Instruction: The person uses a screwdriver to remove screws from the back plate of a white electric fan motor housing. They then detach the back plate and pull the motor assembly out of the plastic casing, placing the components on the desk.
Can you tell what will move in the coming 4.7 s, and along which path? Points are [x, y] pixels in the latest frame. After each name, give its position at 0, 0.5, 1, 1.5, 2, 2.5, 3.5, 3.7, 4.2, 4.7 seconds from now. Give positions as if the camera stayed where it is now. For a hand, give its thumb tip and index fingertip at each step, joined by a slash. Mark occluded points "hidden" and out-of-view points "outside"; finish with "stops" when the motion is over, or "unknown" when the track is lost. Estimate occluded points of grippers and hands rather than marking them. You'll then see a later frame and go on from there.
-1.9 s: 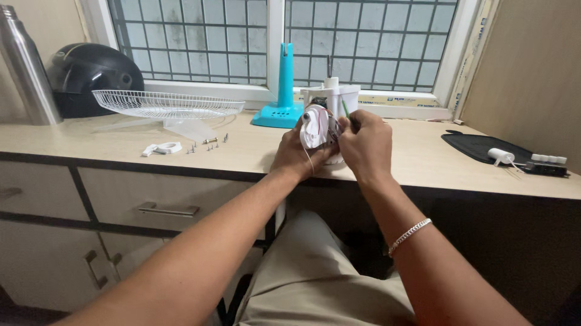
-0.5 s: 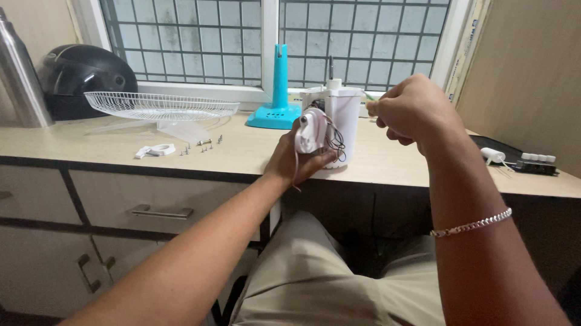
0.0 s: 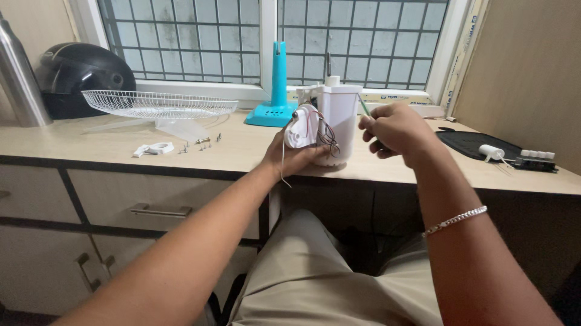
green-handled screwdriver: [367, 110] [370, 102] [374, 89] [380, 100] [350, 103] [370, 104] [372, 105] [374, 103] [360, 90] [362, 87]
white plastic motor casing: [337, 125] [339, 127] [338, 125] [336, 124] [324, 124] [324, 125] stops
metal fan motor assembly with shaft, wires and white bracket: [316, 109] [317, 109] [316, 107] [333, 107] [339, 107] [346, 113] [346, 115] [345, 118] [344, 120] [351, 123]
left hand: [329, 150]/[321, 125] [326, 153]/[323, 129] [333, 154]/[326, 134] [329, 151]/[307, 112] [339, 158]/[299, 130] [324, 113]/[294, 95] [352, 96]/[298, 35] [352, 102]/[314, 46] [348, 59]/[342, 74] [336, 60]/[343, 67]
right hand: [361, 118]/[359, 131] [365, 108]/[363, 121] [380, 95]/[398, 107] [373, 104]/[376, 120] [318, 126]/[346, 112] [338, 134]/[350, 112] [337, 132]/[352, 114] [341, 118]/[355, 106] [346, 106]/[349, 88] [357, 94]/[355, 89]

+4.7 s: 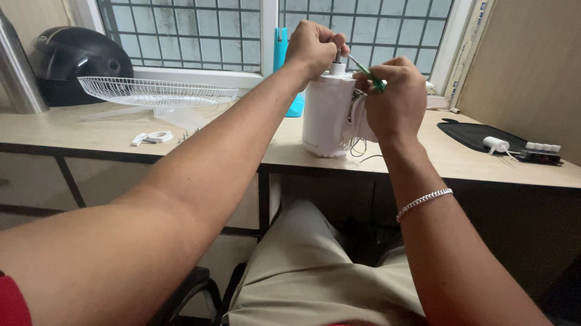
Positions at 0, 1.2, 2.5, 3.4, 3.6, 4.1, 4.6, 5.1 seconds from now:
green-handled screwdriver: [366, 72] [393, 66] [423, 76] [470, 126] [462, 126] [499, 92] [387, 107] [450, 68]
white plastic motor casing: [327, 116] [326, 118] [339, 112] [336, 104] [335, 103] [335, 102] [335, 100] [341, 97]
round white vented cover plate: [337, 76] [339, 66] [367, 40] [445, 136] [445, 138] [440, 141] stops
left hand: [339, 43]/[346, 51] [360, 83]/[323, 46] [379, 101]/[321, 32] [370, 101]/[322, 65] [366, 100]/[301, 76] [363, 108]/[311, 87] [363, 108]/[309, 83] [368, 113]/[320, 80]
right hand: [361, 79]/[359, 74] [371, 77]/[378, 55] [405, 59]/[386, 55] [446, 136]/[457, 134] [450, 143]/[458, 140] [465, 106]/[459, 109] [370, 106]/[362, 112] [427, 58]/[411, 74]

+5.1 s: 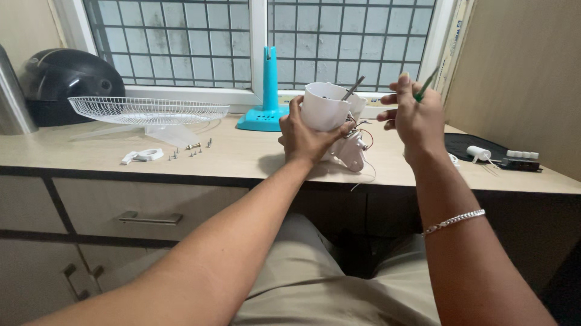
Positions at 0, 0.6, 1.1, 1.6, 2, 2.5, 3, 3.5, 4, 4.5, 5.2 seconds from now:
green-handled screwdriver: [426, 86] [438, 74] [424, 76] [425, 84] [432, 77] [443, 67] [445, 68] [435, 79] [409, 97] [425, 98] [462, 93]
white plastic motor casing: [327, 113] [339, 106] [359, 109] [360, 111] [358, 114] [358, 117] [360, 121] [363, 125] [357, 121] [360, 121] [366, 125]
metal fan motor assembly with shaft, wires and white bracket: [348, 125] [345, 99] [362, 106] [365, 111] [367, 112] [368, 116] [370, 120] [369, 124] [364, 120] [366, 118] [382, 118]
left hand: [353, 128]/[306, 98] [365, 133]/[316, 87] [381, 144]/[339, 85] [378, 151]/[337, 89] [378, 151]/[344, 90] [371, 158]/[346, 91] [375, 161]/[346, 100] [374, 159]/[343, 106] [376, 154]/[344, 104] [380, 156]/[344, 103] [377, 166]/[348, 103]
right hand: [405, 78]/[391, 92] [410, 79]/[388, 104] [401, 73]/[377, 115] [392, 101]/[376, 117] [401, 97]/[384, 112] [409, 93]/[395, 111] [410, 93]/[401, 109] [408, 93]/[400, 109] [391, 79]/[383, 99] [404, 74]/[390, 93] [431, 69]/[417, 86]

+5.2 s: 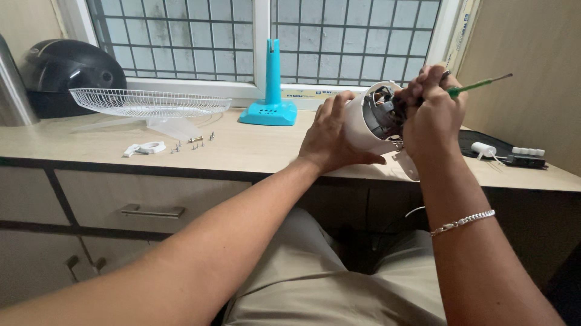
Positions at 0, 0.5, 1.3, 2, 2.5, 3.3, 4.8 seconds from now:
green-handled screwdriver: [470, 87] [452, 83] [524, 57] [507, 91] [454, 103] [382, 97] [405, 86]
white plastic motor casing: [370, 120] [369, 118] [369, 118] [299, 103] [315, 108] [300, 94] [409, 111]
metal fan motor assembly with shaft, wires and white bracket: [387, 112] [387, 109] [412, 104] [401, 119] [368, 130] [312, 127] [295, 120]
left hand: [380, 162]/[352, 97] [383, 158]/[353, 95] [383, 158]/[358, 96] [325, 107]/[276, 103] [321, 110]/[276, 116] [325, 153]/[304, 115] [312, 132]/[279, 126]
right hand: [439, 62]/[424, 80] [422, 57]/[407, 83] [485, 32]/[464, 61] [476, 65]/[461, 81] [427, 78]/[412, 96] [354, 78]/[331, 81] [416, 97]/[415, 91]

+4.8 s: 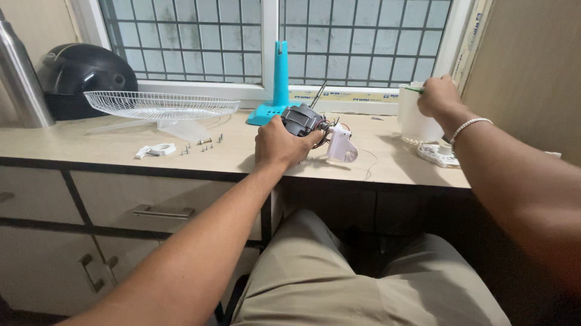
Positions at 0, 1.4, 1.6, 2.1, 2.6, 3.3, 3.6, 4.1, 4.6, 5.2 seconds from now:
green-handled screwdriver: [415, 89] [366, 142] [368, 141] [379, 137] [388, 136] [373, 135] [366, 138] [382, 141] [367, 140] [376, 138]
metal fan motor assembly with shaft, wires and white bracket: [304, 123] [308, 130] [309, 134] [308, 131] [317, 131] [317, 134] [316, 133] [317, 130] [318, 130] [321, 134]
left hand: [321, 135]/[288, 130] [323, 144]/[294, 134] [320, 135]/[280, 115] [323, 151]/[288, 131] [320, 155]/[296, 125] [307, 149]/[290, 128] [300, 146]/[287, 129] [289, 129]/[291, 130] [286, 140]/[289, 123] [307, 154]/[319, 127]
right hand: [426, 100]/[425, 93] [341, 133]/[340, 139] [344, 129]/[339, 140] [364, 126]/[361, 132] [368, 124]/[361, 136] [346, 134]/[352, 141] [338, 133]/[338, 137] [361, 140]/[365, 137] [333, 149]/[349, 136] [362, 142]/[361, 127]

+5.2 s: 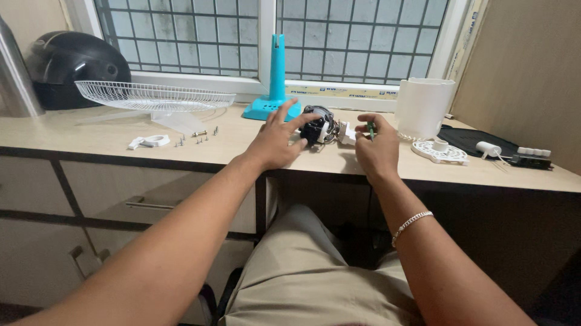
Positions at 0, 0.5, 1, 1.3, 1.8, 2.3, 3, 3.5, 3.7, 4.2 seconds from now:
green-handled screwdriver: [371, 130] [349, 135] [352, 113] [354, 111] [330, 139] [322, 142] [321, 140] [322, 141] [346, 128] [345, 126]
left hand: [303, 145]/[315, 118] [300, 147]/[303, 124] [312, 146]/[315, 125] [307, 144]/[316, 123] [300, 142]/[308, 123] [301, 145]/[309, 123] [295, 144]/[309, 121] [300, 145]/[307, 122] [300, 150]/[313, 125] [300, 140]/[308, 119]
right hand: [358, 134]/[357, 119] [333, 130]/[327, 126] [339, 124]/[336, 136] [346, 121]/[339, 131] [342, 132]/[331, 138] [335, 135]/[326, 142] [333, 136]/[324, 142] [336, 135]/[326, 142] [355, 126]/[343, 130] [358, 122]/[346, 129]

